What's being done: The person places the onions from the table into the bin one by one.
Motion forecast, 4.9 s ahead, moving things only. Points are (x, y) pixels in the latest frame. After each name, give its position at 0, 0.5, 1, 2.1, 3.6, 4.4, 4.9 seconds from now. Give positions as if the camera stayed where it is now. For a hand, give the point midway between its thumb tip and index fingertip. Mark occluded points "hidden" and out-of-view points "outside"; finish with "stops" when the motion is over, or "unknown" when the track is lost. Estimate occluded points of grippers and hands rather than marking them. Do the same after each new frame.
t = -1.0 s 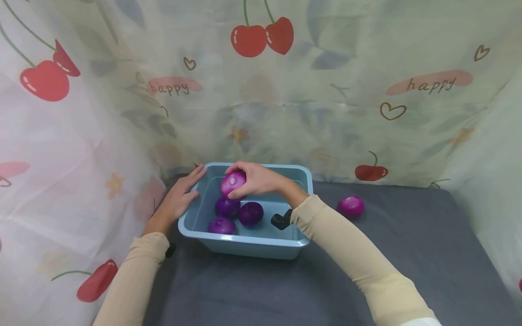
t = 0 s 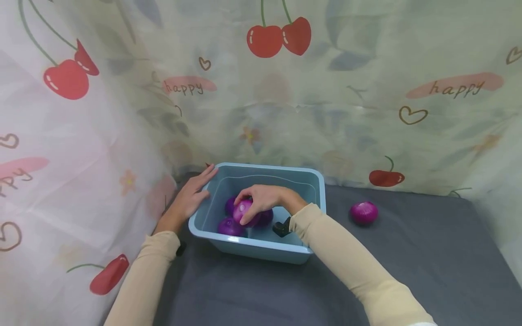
purple onion: (245, 213) (246, 214) (266, 231) stops
right hand: (239, 211) (240, 212) (240, 211) (261, 184) (361, 195) (359, 204) (361, 200)

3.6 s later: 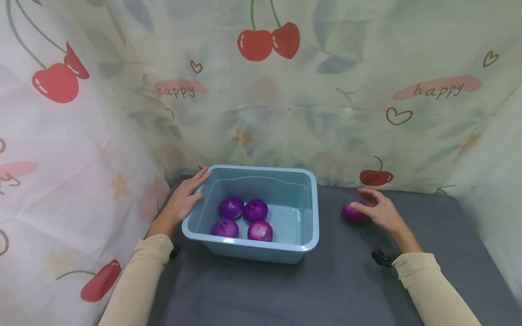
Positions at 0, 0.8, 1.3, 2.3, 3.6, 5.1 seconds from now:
purple onion: (354, 213) (355, 211) (355, 207) (315, 169) (262, 175) (265, 196)
right hand: (352, 195) (350, 203) (352, 199) (310, 166) (257, 172) (259, 196)

